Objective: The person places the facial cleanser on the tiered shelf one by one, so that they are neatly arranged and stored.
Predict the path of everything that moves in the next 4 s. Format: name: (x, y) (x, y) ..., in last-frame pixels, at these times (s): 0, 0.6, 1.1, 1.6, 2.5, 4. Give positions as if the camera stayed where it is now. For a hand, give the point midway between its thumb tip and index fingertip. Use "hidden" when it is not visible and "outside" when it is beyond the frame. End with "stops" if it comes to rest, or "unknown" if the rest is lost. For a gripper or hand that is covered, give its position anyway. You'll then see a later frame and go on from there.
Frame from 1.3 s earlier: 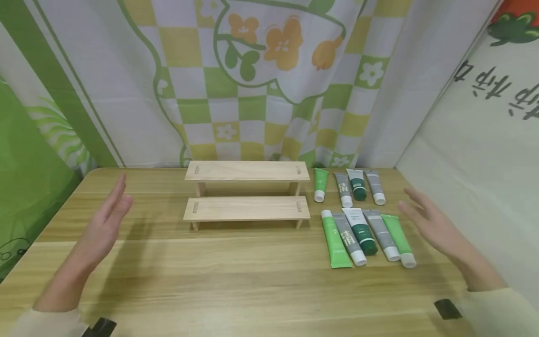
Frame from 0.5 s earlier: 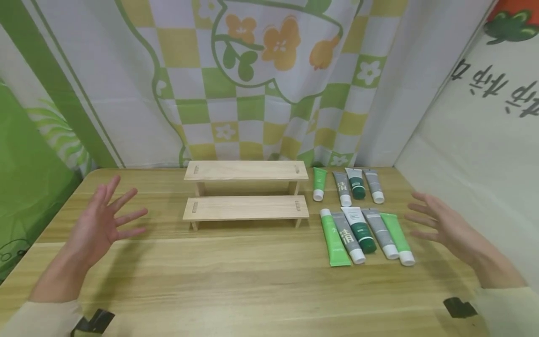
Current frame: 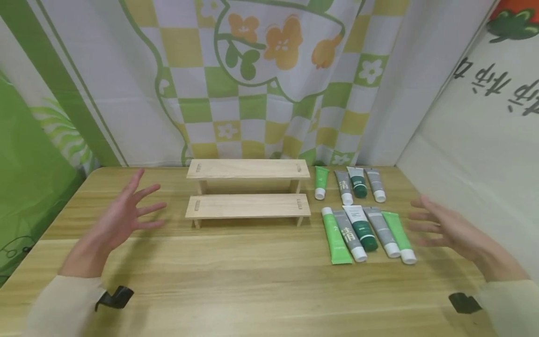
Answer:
left hand: (145, 173) (175, 172) (187, 175) (191, 180) (194, 176) (196, 179)
right hand: (420, 201) (409, 223) (404, 228) stops

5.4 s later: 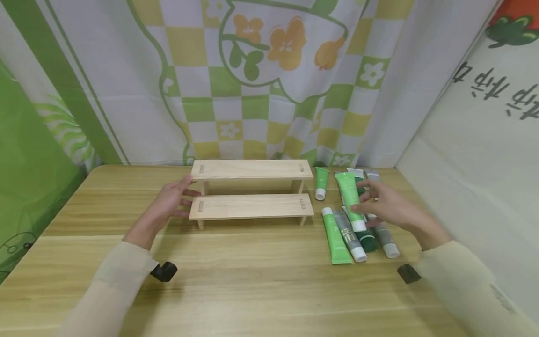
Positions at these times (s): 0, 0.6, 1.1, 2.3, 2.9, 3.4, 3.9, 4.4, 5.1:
light green cleanser tube with white cap: (350, 199) (306, 176) (274, 158) (217, 134) (210, 138) (203, 142) stops
right hand: (355, 196) (312, 175) (280, 156) (224, 135) (216, 140) (211, 145) (211, 145) (212, 147) (233, 156)

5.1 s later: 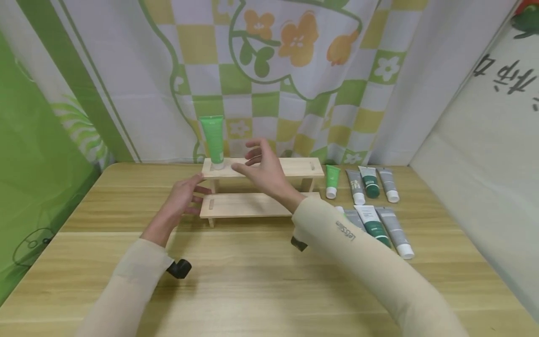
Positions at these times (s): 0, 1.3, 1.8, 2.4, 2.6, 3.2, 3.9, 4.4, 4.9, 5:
gray cleanser tube with white cap: (394, 231) (394, 231) (394, 231) (394, 231) (394, 231) (394, 231) (391, 230) (391, 230) (385, 214) (379, 208)
right hand: (244, 154) (357, 196) (389, 209) (409, 216) (409, 218) (403, 225) (395, 226) (396, 225) (390, 209) (384, 205)

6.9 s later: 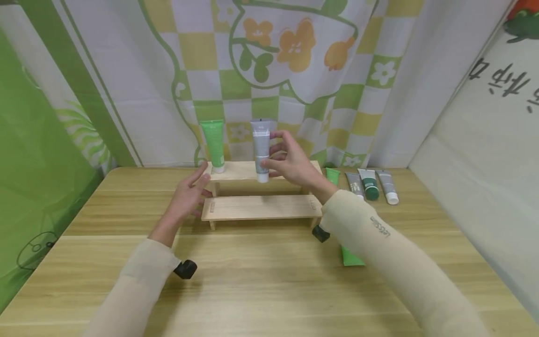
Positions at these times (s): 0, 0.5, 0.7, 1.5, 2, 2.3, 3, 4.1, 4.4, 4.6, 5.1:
gray cleanser tube with white cap: (262, 150) (245, 144) (242, 143) stops
right hand: (269, 150) (252, 145) (249, 144) (246, 145) (246, 146) (245, 148) (256, 158) (327, 185) (343, 196) (353, 203) (379, 211)

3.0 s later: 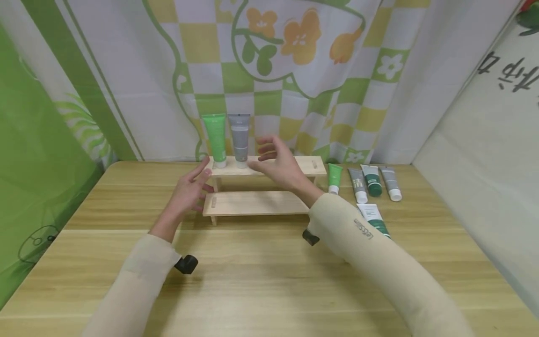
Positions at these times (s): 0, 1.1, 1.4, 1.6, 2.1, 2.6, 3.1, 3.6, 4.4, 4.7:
right hand: (258, 153) (330, 181) (346, 192) (357, 199) (382, 208) (390, 216) (382, 220) stops

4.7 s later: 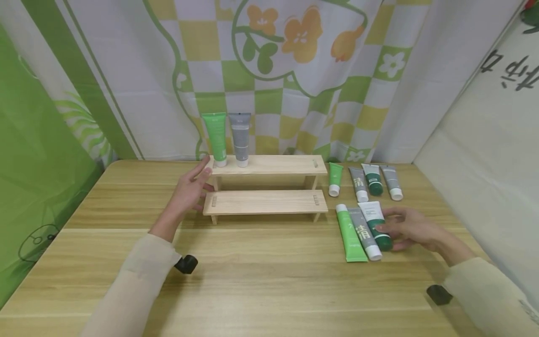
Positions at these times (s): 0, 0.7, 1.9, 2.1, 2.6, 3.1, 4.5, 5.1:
white and dark green cleanser tube: (376, 225) (370, 217) (320, 176) (311, 166) (287, 146) (273, 138) (265, 140) (265, 139)
right hand: (381, 221) (375, 212) (324, 174) (314, 166) (293, 148) (280, 140) (272, 143) (272, 142)

